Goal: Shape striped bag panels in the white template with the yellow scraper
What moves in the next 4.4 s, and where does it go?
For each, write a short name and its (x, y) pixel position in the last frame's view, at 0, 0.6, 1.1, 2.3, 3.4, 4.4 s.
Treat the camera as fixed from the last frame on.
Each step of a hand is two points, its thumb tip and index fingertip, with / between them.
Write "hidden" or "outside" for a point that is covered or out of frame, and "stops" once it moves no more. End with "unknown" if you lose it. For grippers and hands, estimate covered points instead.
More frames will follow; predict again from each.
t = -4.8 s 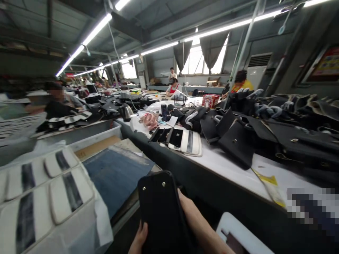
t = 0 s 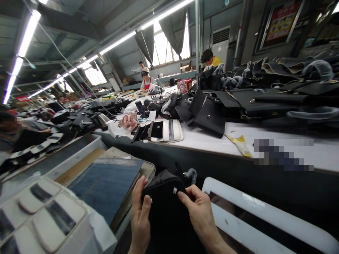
black handbag with metal studs: (167, 208) (164, 215) (159, 207) (166, 206) (163, 209) (163, 211)
left hand: (148, 196)/(146, 182) (144, 188)/(150, 183) (147, 180)/(158, 182) (161, 183)/(168, 178) (159, 189)/(160, 182) (158, 189)/(160, 183)
right hand: (180, 190)/(183, 200) (179, 203)/(181, 207) (169, 189)/(164, 188) (178, 237)/(168, 233) (173, 207)/(179, 198) (175, 197)/(179, 205)

